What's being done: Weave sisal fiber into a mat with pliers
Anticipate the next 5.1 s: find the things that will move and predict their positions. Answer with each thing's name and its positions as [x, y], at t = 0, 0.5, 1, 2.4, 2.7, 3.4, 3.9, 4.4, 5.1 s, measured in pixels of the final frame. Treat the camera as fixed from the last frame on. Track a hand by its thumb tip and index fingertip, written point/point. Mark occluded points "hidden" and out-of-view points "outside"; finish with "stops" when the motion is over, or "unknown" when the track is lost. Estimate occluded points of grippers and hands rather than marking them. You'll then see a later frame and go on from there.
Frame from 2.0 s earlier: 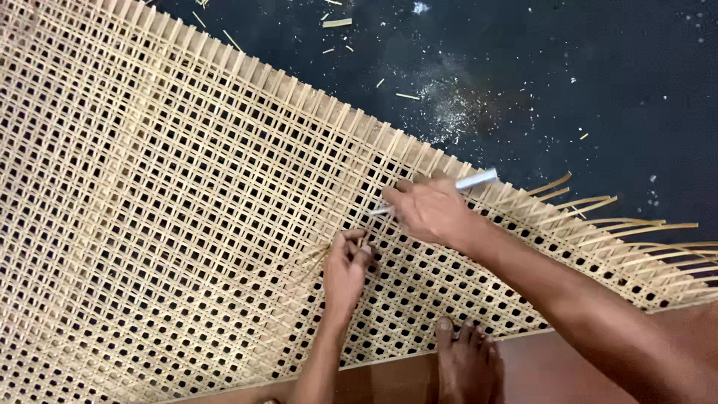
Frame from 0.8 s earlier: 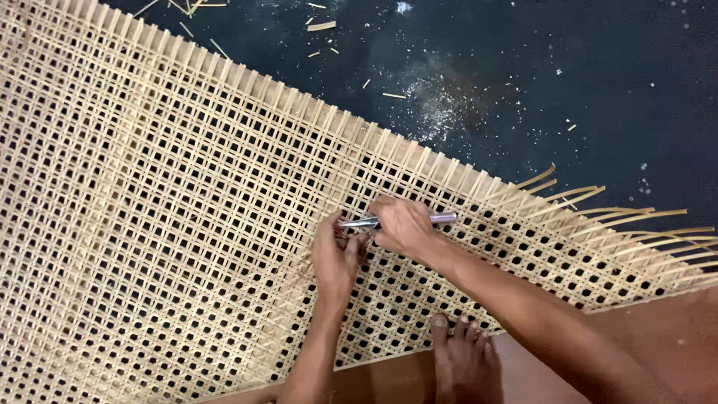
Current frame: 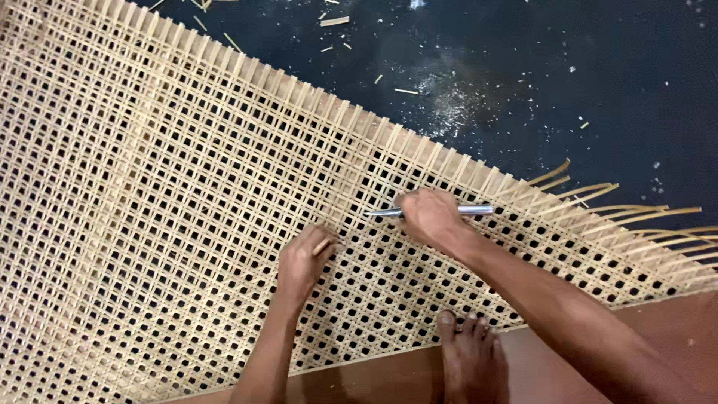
pointed metal weaving tool: [429, 211] [589, 172] [436, 225] [446, 187] [432, 206] [487, 191] [450, 181] [448, 198] [482, 201]
thin tan fiber strand: [359, 235] [463, 189] [399, 239] [396, 221] [399, 225] [414, 217] [411, 219] [417, 211] [420, 208]
left hand: [338, 245]/[335, 240] [396, 220]/[390, 201] [391, 251]/[396, 265] [397, 231]/[394, 248] [405, 247]/[395, 238] [410, 232]/[408, 224] [411, 236]/[401, 226] [406, 217]/[392, 210] [398, 219]/[388, 200]
right hand: [405, 227]/[413, 226] [552, 173]/[557, 166] [413, 237]/[411, 238] [413, 209]/[421, 197] [421, 216]/[419, 215] [441, 200]/[451, 197] [430, 201]/[432, 205] [434, 203]/[429, 201] [468, 206]/[465, 215]

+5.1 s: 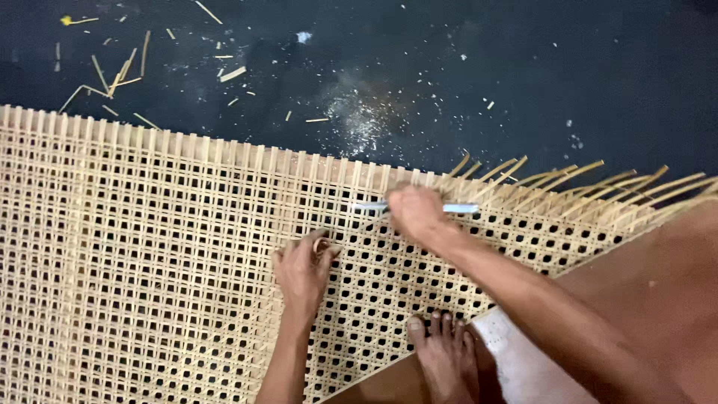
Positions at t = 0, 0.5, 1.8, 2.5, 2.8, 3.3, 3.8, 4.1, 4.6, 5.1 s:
pointed metal weaving tool: [414, 206] [477, 173] [403, 200] [449, 170] [430, 163] [425, 160] [461, 179] [470, 167] [434, 191] [438, 201]
thin tan fiber strand: [357, 230] [418, 197] [370, 225] [394, 209] [382, 219] [388, 216] [406, 199] [431, 194] [401, 215] [399, 222]
left hand: [338, 246]/[323, 231] [402, 211]/[405, 218] [372, 237]/[368, 239] [389, 225]/[390, 245] [385, 250]/[391, 263] [383, 239]/[393, 248] [377, 215]/[363, 208] [420, 210]/[421, 203] [406, 233]/[412, 242] [399, 241]/[408, 249]
right hand: [402, 215]/[404, 223] [459, 187]/[449, 176] [385, 218]/[380, 208] [407, 185]/[417, 177] [408, 188]/[406, 192] [412, 188]/[411, 190] [438, 190]/[440, 185] [444, 175]/[444, 168] [411, 205]/[411, 195] [400, 217]/[417, 196]

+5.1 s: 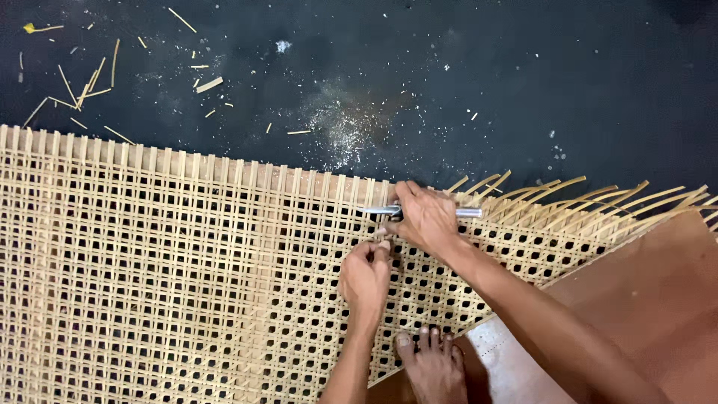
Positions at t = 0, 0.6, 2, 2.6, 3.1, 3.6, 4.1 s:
pointed metal weaving tool: [421, 211] [421, 206] [421, 214] [445, 172] [445, 167] [427, 188] [419, 192]
thin tan fiber strand: [381, 233] [383, 229] [386, 230] [387, 218] [389, 213] stops
left hand: [382, 253]/[391, 261] [387, 249]/[394, 258] [381, 243]/[388, 250] [378, 247]/[387, 254] [380, 234]/[385, 239] [386, 224]/[386, 229] [386, 222]/[380, 223]
right hand: [382, 228]/[399, 206] [389, 219]/[396, 201] [390, 226]/[399, 205] [407, 194]/[415, 196] [408, 187]/[419, 181] [398, 205]/[398, 185] [400, 202]/[400, 193]

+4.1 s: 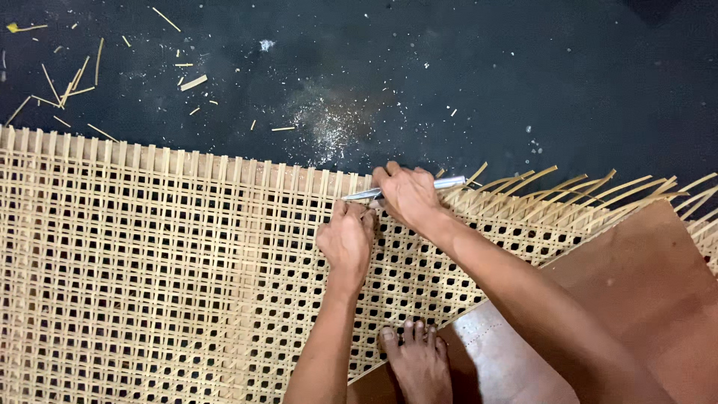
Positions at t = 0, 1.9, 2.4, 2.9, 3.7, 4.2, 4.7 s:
pointed metal weaving tool: [404, 189] hidden hidden hidden outside outside outside
left hand: [372, 218]/[366, 219] outside outside outside outside outside outside
right hand: [385, 199]/[386, 190] [419, 328]/[422, 342] [370, 366]/[366, 372] [308, 373]/[310, 377] outside outside outside

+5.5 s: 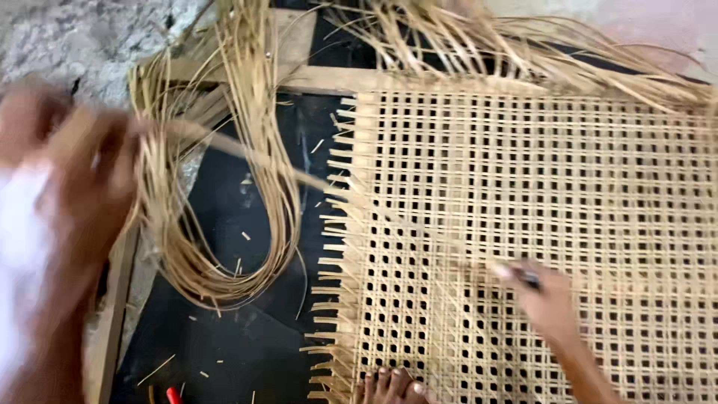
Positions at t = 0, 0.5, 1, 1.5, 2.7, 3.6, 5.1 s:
pointed metal weaving tool: [530, 281] [430, 243] [425, 177] [425, 174] [426, 187] [412, 202] [459, 225]
long tan fiber strand: [269, 164] [320, 210] [344, 172] [306, 147] [311, 146] [324, 175] [346, 153]
left hand: [152, 141]/[134, 154] [379, 237]/[378, 241] [344, 166]/[340, 168] [351, 168]/[351, 174] [356, 191]/[356, 194] [317, 182]/[316, 178] [376, 208]/[368, 205]
right hand: [500, 271]/[499, 262] [413, 250]/[409, 257] [400, 180]/[396, 180] [398, 174]/[398, 186] [404, 192]/[400, 190] [393, 193]/[399, 189] [425, 215]/[429, 209]

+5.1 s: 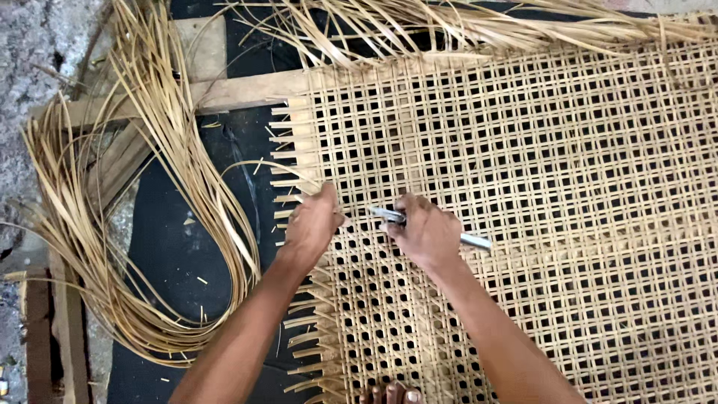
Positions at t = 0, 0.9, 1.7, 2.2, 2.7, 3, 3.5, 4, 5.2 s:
pointed metal weaving tool: [431, 228] [431, 227] [430, 262] [431, 228] [429, 244] [420, 245] [416, 238] [529, 348] [445, 283]
long tan fiber strand: [294, 173] [292, 173] [326, 234] [300, 186] [301, 188] [306, 187] [314, 192] [410, 258] [298, 175]
left hand: [341, 224]/[333, 221] [349, 225]/[348, 219] [377, 246]/[387, 243] [348, 235]/[348, 241] [360, 235]/[359, 227] [362, 213]/[369, 199] [282, 181]/[279, 173] [290, 176]/[284, 180] [216, 146]/[215, 145]
right hand: [393, 224]/[397, 216] [393, 223]/[397, 217] [411, 268]/[410, 269] [391, 225]/[397, 227] [395, 238]/[403, 230] [404, 250]/[407, 254] [387, 239]/[395, 239] [496, 340]/[498, 338] [410, 272]/[421, 264]

